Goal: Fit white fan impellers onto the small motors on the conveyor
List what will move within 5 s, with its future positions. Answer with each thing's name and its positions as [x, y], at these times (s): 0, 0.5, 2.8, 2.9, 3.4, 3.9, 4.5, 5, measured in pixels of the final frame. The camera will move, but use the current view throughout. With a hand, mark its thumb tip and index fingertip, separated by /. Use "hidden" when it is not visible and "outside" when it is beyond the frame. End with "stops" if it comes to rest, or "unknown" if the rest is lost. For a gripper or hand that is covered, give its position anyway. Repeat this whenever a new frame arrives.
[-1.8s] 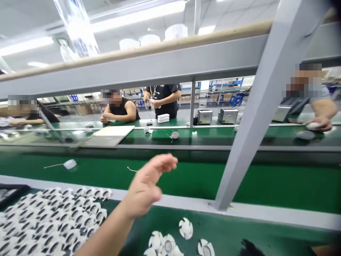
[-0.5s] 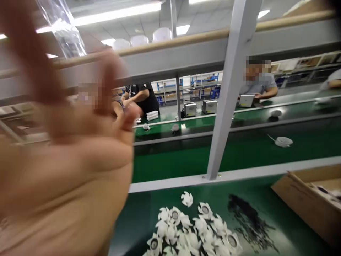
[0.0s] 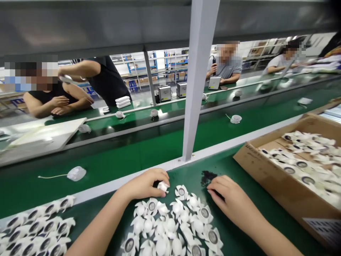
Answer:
white fan impeller: [163, 187] [163, 181] [157, 176] [157, 176] hidden hidden hidden hidden
white round motor with wire: [235, 119] [235, 119] hidden [175, 163] [171, 173] [170, 158] [154, 146] [154, 146]
white fan impeller: hidden hidden hidden hidden hidden [151, 209] [163, 183] [163, 183]
left hand: [166, 196]/[170, 189] [167, 193]/[162, 187] [154, 162]/[155, 157] [153, 160]/[155, 159] [160, 172]/[161, 166] [148, 216]/[153, 193] [164, 188]/[164, 180] [165, 189]/[166, 179]
right hand: [212, 190]/[208, 192] [205, 185]/[202, 190] unknown

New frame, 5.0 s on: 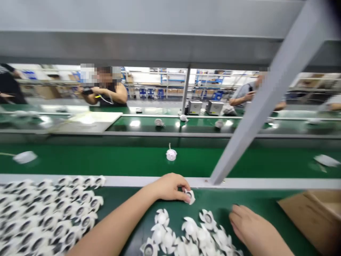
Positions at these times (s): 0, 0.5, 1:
right hand: [237, 218]/[234, 225] [193, 196]/[196, 203] [190, 195]/[193, 201]

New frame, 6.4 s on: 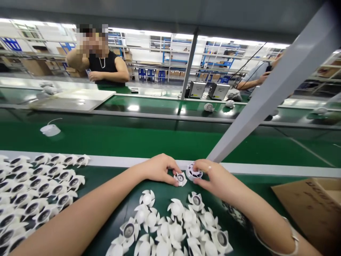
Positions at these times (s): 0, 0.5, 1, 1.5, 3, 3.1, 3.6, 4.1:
white round motor with wire: [194, 171] [180, 176] [189, 165] [158, 142] stops
white fan impeller: [176, 208] [176, 208] [176, 208] [175, 198] [185, 184] stops
left hand: [179, 187]/[183, 177] [182, 175]/[182, 169] [182, 190]/[172, 183] [175, 212]/[178, 196] [181, 193]/[186, 178] stops
right hand: [199, 180]/[197, 174] [186, 184]/[179, 181] [195, 171]/[190, 160] [236, 199]/[237, 197] [204, 184]/[205, 187] [203, 181]/[205, 187] [202, 180]/[202, 188] [190, 185]/[190, 188]

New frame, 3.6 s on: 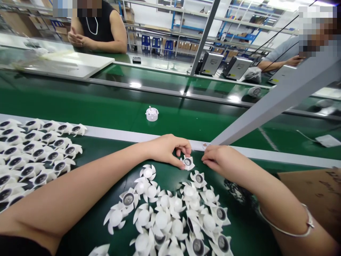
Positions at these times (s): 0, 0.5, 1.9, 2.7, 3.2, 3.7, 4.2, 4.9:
white round motor with wire: [328, 141] [328, 141] [328, 141] [328, 141] [291, 127] hidden [172, 158] [177, 157]
left hand: [184, 170]/[189, 157] [184, 171]/[189, 157] [184, 168]/[184, 156] [186, 168]/[186, 156] [186, 171]/[185, 156] [185, 170]/[188, 155] [168, 168]/[167, 150] [145, 184]/[140, 166]
right hand: [206, 160]/[204, 167] [193, 163]/[193, 166] [253, 137]/[246, 138] [252, 131]/[251, 129] [245, 126]/[249, 128] [311, 107]/[304, 104] [176, 133]/[172, 133] [171, 126]/[170, 127]

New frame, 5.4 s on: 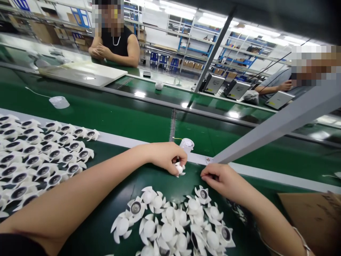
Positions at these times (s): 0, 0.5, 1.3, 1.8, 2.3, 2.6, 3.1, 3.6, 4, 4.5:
white fan impeller: [179, 169] [184, 161] [188, 171] stops
white round motor with wire: [317, 167] [317, 167] [317, 167] [317, 167] [317, 167] [317, 167] [317, 167] [294, 161] [299, 143] [215, 163]
left hand: [177, 175]/[181, 168] [184, 179]/[192, 166] [184, 180]/[192, 163] [185, 181]/[190, 163] [190, 182]/[190, 163] [190, 181]/[190, 163] [188, 182]/[190, 164] stops
right hand: [206, 175]/[203, 180] [205, 178]/[205, 184] [192, 172]/[188, 173] unknown

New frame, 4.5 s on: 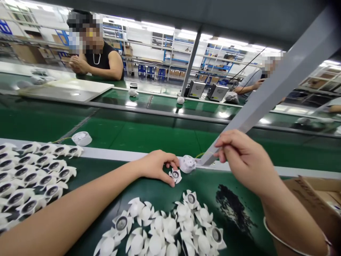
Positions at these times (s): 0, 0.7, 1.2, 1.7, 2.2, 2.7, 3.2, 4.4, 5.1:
white round motor with wire: [188, 164] [183, 159] [170, 172] [173, 174] [146, 136] stops
white fan impeller: [191, 199] [191, 199] [191, 199] [191, 199] [191, 198] [185, 186] [181, 181] stops
left hand: [173, 188]/[179, 169] [172, 188]/[179, 169] [176, 169]/[171, 164] [176, 172]/[167, 167] [181, 186]/[196, 197] [179, 183]/[190, 186] [180, 190]/[185, 183] [180, 190]/[180, 173] [182, 188]/[181, 173]
right hand: [224, 145]/[217, 150] [185, 162]/[185, 157] [180, 180]/[179, 179] [177, 181]/[176, 180] [213, 180]/[214, 188] [223, 195]/[225, 195] unknown

